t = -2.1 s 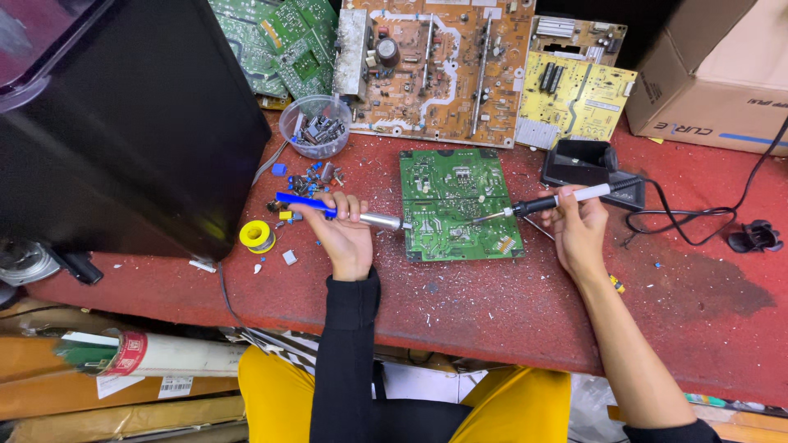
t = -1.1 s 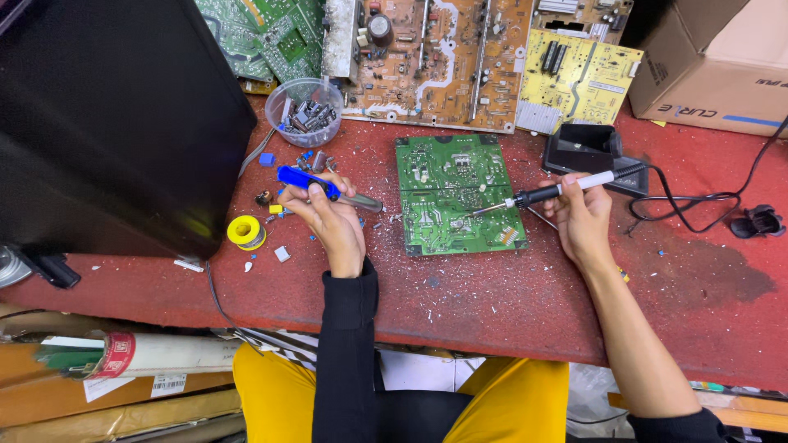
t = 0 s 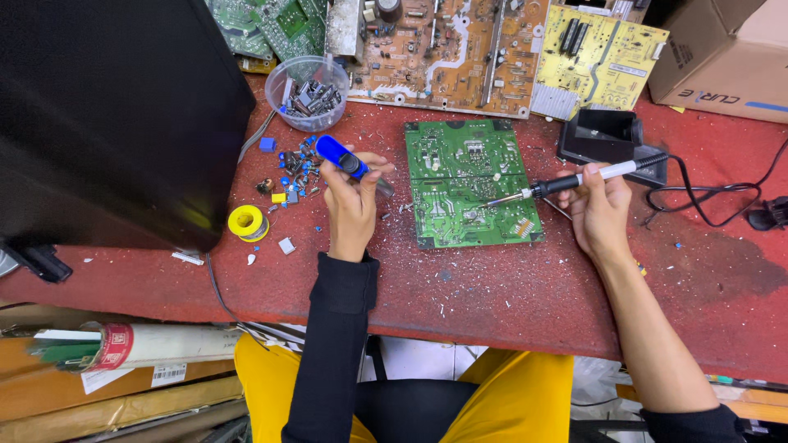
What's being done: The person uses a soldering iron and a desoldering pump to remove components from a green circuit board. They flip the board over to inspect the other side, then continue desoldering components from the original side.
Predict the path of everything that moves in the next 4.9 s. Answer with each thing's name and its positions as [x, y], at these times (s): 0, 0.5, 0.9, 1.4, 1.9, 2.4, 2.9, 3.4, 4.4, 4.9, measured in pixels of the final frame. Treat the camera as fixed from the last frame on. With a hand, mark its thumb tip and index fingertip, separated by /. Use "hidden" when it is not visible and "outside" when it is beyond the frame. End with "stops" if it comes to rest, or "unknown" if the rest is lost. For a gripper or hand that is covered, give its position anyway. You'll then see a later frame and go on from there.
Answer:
black and white soldering iron: [569, 182] [570, 183] [575, 185] [574, 184] [575, 184] [573, 185] [571, 184] [565, 185] [576, 185] [585, 191]
left hand: [373, 172]/[352, 151] [358, 172]/[333, 153] [368, 173]/[341, 157] [372, 174]/[345, 156] stops

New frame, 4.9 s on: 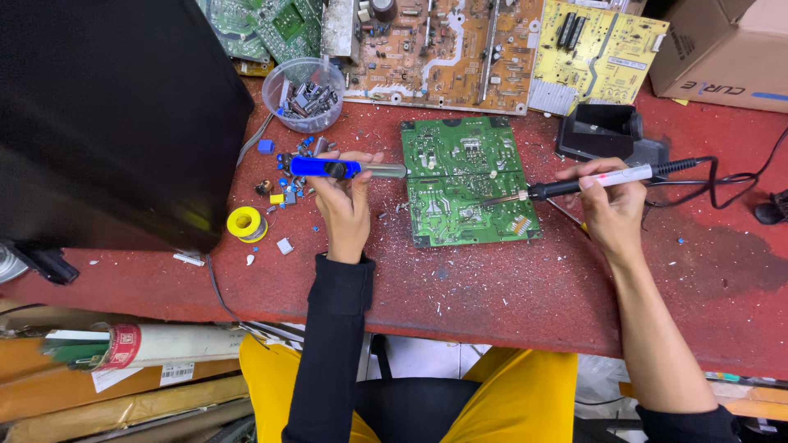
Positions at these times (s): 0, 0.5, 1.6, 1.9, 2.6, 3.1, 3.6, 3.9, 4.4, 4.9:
blue and silver desoldering pump: [351, 170] [349, 170] [349, 170] [350, 170] [346, 170] [345, 170] [347, 169] [405, 174] [445, 171] [489, 156]
black and white soldering iron: [579, 185] [576, 183] [576, 185] [575, 184] [570, 181] [571, 180] [573, 180] [575, 181] [602, 172] [595, 178]
left hand: [362, 169]/[341, 159] [361, 169]/[340, 159] [362, 171]/[341, 160] [362, 170]/[341, 160] [359, 170]/[335, 157] [359, 172]/[334, 157] [359, 174]/[333, 152] [419, 183]/[399, 153] [460, 181]/[443, 145] [506, 175]/[492, 140]
right hand: [583, 175]/[581, 173] [587, 171]/[583, 175] [580, 176]/[579, 177] [580, 174]/[582, 177] [580, 167]/[575, 168] [579, 167]/[574, 168] [581, 167]/[576, 168] [581, 168]/[578, 169] [613, 158]/[609, 160] [600, 166]/[597, 168]

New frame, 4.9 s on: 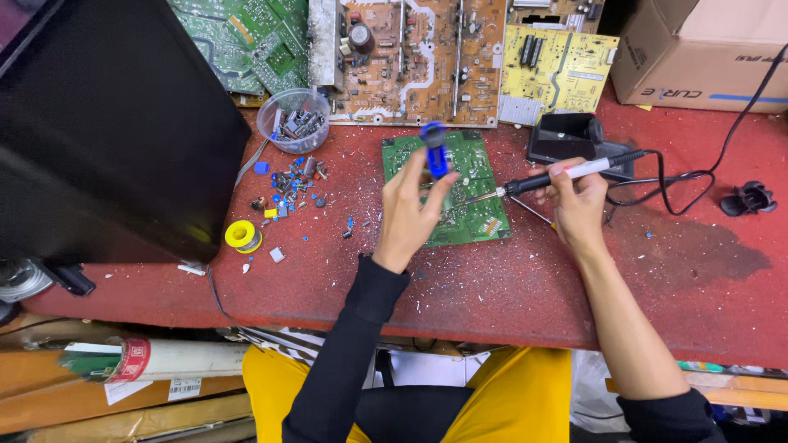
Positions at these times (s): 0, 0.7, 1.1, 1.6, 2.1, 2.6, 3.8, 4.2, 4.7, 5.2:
blue and silver desoldering pump: [437, 160] [297, 226] [299, 224] [299, 224] [299, 223] [302, 224] [303, 225] [295, 234] [296, 226] [258, 252]
black and white soldering iron: [549, 178] [534, 182] [531, 181] [529, 180] [530, 180] [533, 182] stops
left hand: [453, 175]/[439, 146] [305, 221]/[278, 217] [309, 219]/[282, 214] [310, 217]/[286, 213] [310, 218]/[285, 213] [308, 221]/[287, 217] [322, 224]/[262, 233] [311, 233]/[279, 241] [309, 222]/[227, 235] [183, 273]/[262, 267]
right hand: [552, 167]/[550, 169] [538, 169]/[534, 171] [537, 169]/[533, 170] [534, 167]/[532, 168] [538, 167]/[536, 168] [536, 174]/[541, 171] [537, 172]/[541, 171] [537, 173]/[541, 171] [537, 171]/[541, 167] [536, 175]/[537, 175]

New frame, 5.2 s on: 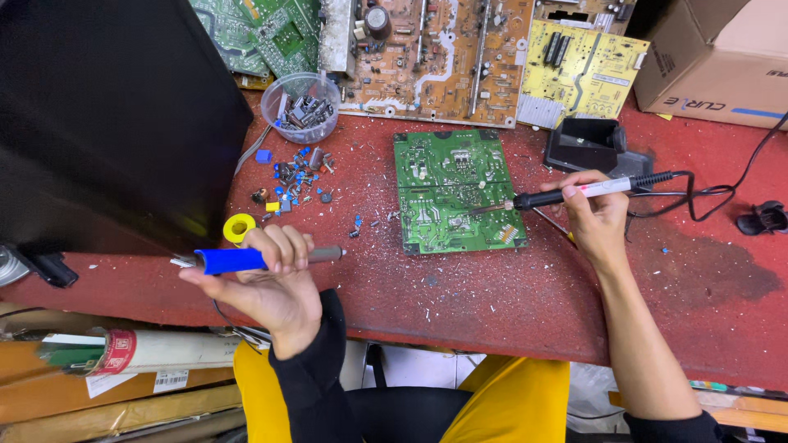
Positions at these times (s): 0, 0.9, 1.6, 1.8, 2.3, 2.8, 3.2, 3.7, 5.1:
blue and silver desoldering pump: [268, 258] [293, 229] [305, 232] [305, 233] [370, 185] [371, 207] [390, 260] [378, 286] [373, 124]
black and white soldering iron: [561, 196] [563, 193] [559, 196] [560, 195] [559, 193] [593, 180] [575, 184] [590, 167] [567, 199]
square green circuit board: [458, 191] [458, 191] [458, 191] [458, 191] [458, 191] [449, 195] [433, 194] stops
left hand: [184, 282]/[272, 275] [287, 231]/[264, 219] [306, 233]/[291, 230] [300, 234]/[286, 227] [385, 170]/[358, 169] [389, 191]/[358, 182] [404, 230]/[371, 230] [371, 265]/[362, 265] [376, 116]/[367, 109]
right hand: [564, 184]/[564, 184] [568, 179]/[563, 181] [563, 184]/[559, 190] [565, 184]/[562, 187] [564, 180]/[560, 182] [609, 169]/[602, 171] [586, 173]/[577, 175] [603, 159]/[600, 162] [577, 186]/[573, 190]

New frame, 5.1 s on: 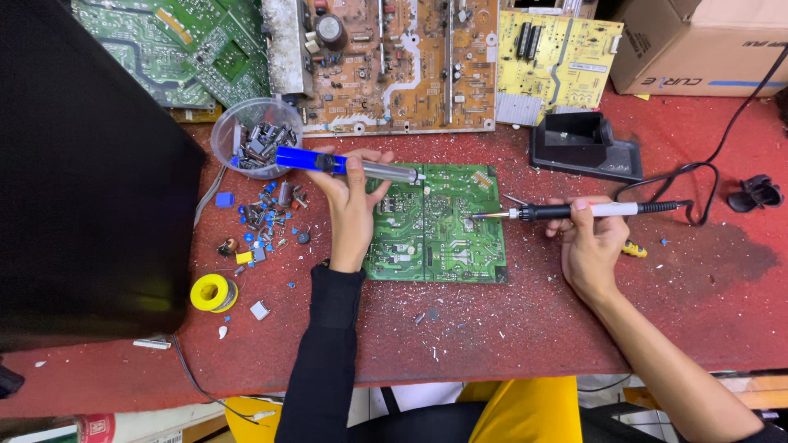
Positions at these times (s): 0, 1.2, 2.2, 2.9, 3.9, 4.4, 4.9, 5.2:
blue and silver desoldering pump: [348, 165] [392, 183] [401, 194] [252, 197] [307, 188] [304, 187] [315, 186] [315, 184]
black and white soldering iron: [568, 212] [568, 205] [568, 203] [574, 225] [572, 214] [572, 216] [570, 215] [568, 235]
left hand: [350, 157]/[339, 147] [395, 186]/[390, 164] [419, 194]/[409, 178] [259, 195]/[274, 193] [318, 195]/[292, 175] [318, 187]/[296, 173] [329, 182]/[311, 172] [329, 180]/[312, 173]
right hand: [578, 198]/[573, 202] [572, 192]/[570, 192] [575, 190]/[571, 191] [578, 215]/[579, 223] [580, 203]/[578, 208] [577, 208]/[576, 211] [579, 205]/[576, 208] [574, 233]/[570, 225]

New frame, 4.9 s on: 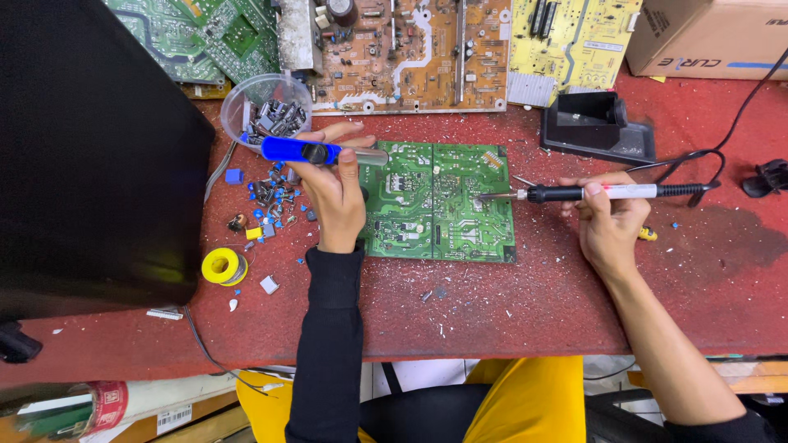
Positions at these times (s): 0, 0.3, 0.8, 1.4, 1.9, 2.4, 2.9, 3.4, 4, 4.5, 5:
black and white soldering iron: [582, 193] [579, 213] [580, 217] [578, 222] [579, 220] [577, 214] stops
right hand: [591, 182]/[588, 186] [585, 210]/[582, 203] [584, 215]/[580, 205] [579, 219]/[575, 211] [586, 219]/[579, 209] [578, 215]/[579, 204] [588, 208]/[581, 202] [584, 209]/[579, 203] [589, 207]/[580, 205] [584, 206]/[580, 203] [583, 202]/[578, 202]

